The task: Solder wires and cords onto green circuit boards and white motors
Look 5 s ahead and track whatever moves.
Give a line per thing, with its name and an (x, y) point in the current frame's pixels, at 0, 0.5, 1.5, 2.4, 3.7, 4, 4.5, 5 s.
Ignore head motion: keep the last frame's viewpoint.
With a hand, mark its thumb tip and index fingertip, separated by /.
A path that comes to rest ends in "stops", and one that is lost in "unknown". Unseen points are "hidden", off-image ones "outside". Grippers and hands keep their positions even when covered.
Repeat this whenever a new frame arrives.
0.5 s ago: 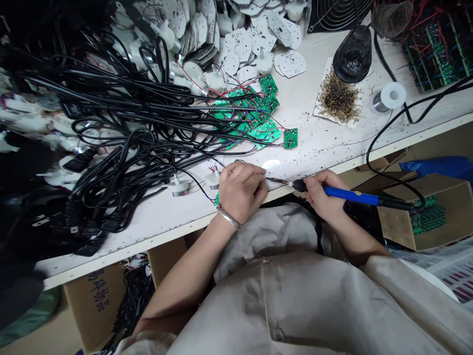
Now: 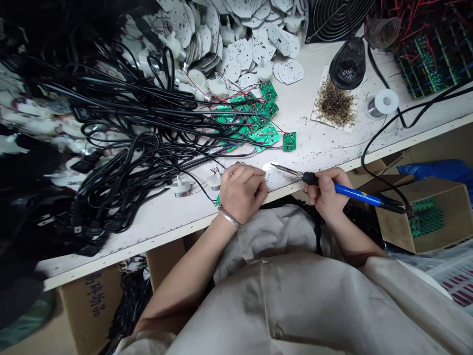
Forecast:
blue soldering iron: (336, 187) (324, 156) (315, 95) (314, 148) (279, 183) (275, 190) (280, 193) (272, 173)
white LED disc: (271, 171) (232, 181) hidden hidden hidden hidden hidden hidden
left hand: (263, 181)/(266, 185) (228, 197)/(229, 197) (262, 189)/(265, 183) (246, 190)/(250, 184) (246, 192)/(246, 194) (251, 195)/(254, 195) (251, 196)/(257, 196) (247, 178)/(249, 183)
right hand: (323, 176)/(319, 179) (308, 159)/(309, 144) (305, 88)/(296, 74) (290, 155)/(296, 134) (259, 188)/(259, 180) (259, 191)/(254, 188) (265, 194)/(260, 195) (266, 174)/(253, 164)

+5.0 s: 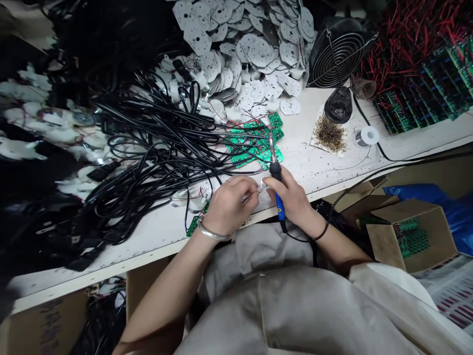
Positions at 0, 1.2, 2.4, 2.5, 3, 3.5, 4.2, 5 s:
blue soldering iron: (278, 189) (301, 204) (357, 169) (358, 170) (318, 216) (313, 216) (302, 214) (323, 213)
white LED disc: (263, 184) (271, 191) stops
right hand: (271, 190)/(261, 180) (288, 209)/(285, 195) (347, 152)/(347, 153) (351, 156)/(350, 156) (303, 207)/(299, 204) (299, 207)/(294, 205) (288, 210)/(289, 200) (312, 206)/(304, 202)

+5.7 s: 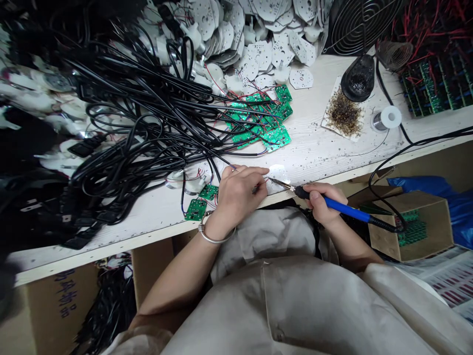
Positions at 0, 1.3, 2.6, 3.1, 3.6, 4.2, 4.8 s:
blue soldering iron: (325, 201) (332, 200) (303, 202) (299, 197) (300, 197) (302, 196) (339, 199)
white motor with wires: hidden hidden hidden hidden (185, 130) (233, 164) (233, 164)
left hand: (262, 181)/(263, 187) (261, 181)/(262, 188) (64, 61)/(33, 79) unknown
right hand: (311, 193)/(303, 190) (320, 189)/(310, 187) (289, 192)/(285, 184) (288, 192)/(284, 185) (289, 190)/(287, 183) (289, 190)/(289, 182) (331, 190)/(317, 187)

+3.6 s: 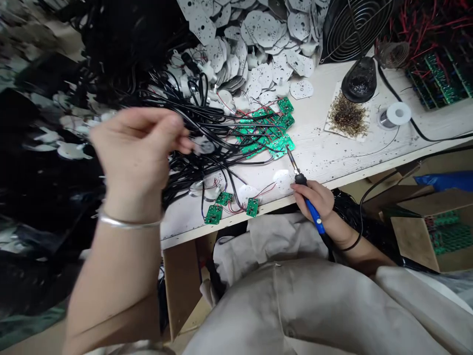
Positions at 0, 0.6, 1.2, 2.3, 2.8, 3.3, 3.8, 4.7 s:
blue soldering iron: (307, 199) (309, 198) (347, 200) (343, 200) (306, 202) stops
white motor with wires: (203, 146) (243, 172) stops
left hand: (187, 112)/(184, 121) (275, 188)/(279, 190) (272, 187)/(276, 192) (271, 187)/(276, 193) (264, 188)/(268, 187) (234, 192)/(233, 190) (234, 196)/(236, 194) (269, 191)/(271, 186)
right hand: (297, 193)/(293, 187) (297, 193)/(295, 186) (337, 192)/(324, 189) (330, 192)/(319, 191) (293, 199)/(290, 187) stops

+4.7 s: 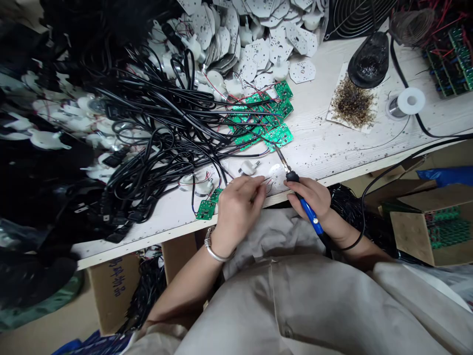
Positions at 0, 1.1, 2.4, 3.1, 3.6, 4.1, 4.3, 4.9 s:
blue soldering iron: (302, 199) (301, 203) (337, 199) (340, 196) (340, 192) (343, 173) (342, 163) (309, 86)
green circuit board with black cord: (206, 209) (206, 209) (206, 209) (206, 209) (206, 209) (140, 212) (153, 218) (153, 218)
white motor with wires: (248, 169) (248, 169) (248, 169) (248, 169) (248, 169) (203, 196) stops
white LED disc: (276, 174) (276, 174) (276, 174) (276, 174) (271, 177) (219, 194) (222, 189) (222, 189)
left hand: (263, 187)/(266, 181) (278, 197)/(284, 187) (267, 183)/(272, 186) (267, 183)/(271, 186) (255, 197)/(258, 190) (198, 204)/(199, 199) (195, 204)/(194, 199) (276, 160)/(265, 156)
right hand: (289, 195)/(287, 185) (286, 190)/(284, 192) (320, 189)/(309, 188) (325, 187)/(314, 185) (327, 190)/(325, 178) (329, 169)/(331, 155) (327, 158)/(330, 144) (298, 87)/(297, 69)

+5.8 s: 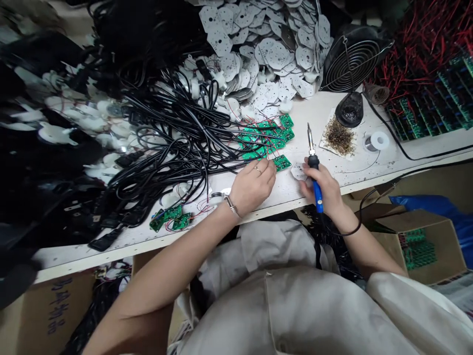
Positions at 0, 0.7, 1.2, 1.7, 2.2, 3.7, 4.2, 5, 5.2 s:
blue soldering iron: (316, 180) (312, 182) (310, 180) (296, 191) (369, 182) (330, 211) (328, 209) (325, 209) (325, 210)
green circuit board with red wires: (281, 163) (284, 159) (273, 174) (263, 187) hidden hidden hidden hidden hidden
white LED disc: (299, 172) (299, 179) (297, 177) (280, 182) stops
left hand: (274, 176)/(278, 170) (276, 174)/(283, 170) (274, 178)/(279, 177) (269, 185)/(255, 186) (258, 197)/(258, 195) (271, 187)/(272, 191) (272, 185)/(271, 191) stops
right hand: (303, 183)/(303, 171) (296, 185)/(299, 171) (296, 184)/(298, 170) (290, 194)/(280, 183) (364, 165)/(356, 160) (323, 202)/(313, 199) (320, 200)/(309, 201) (317, 202)/(306, 200) (315, 202)/(304, 200)

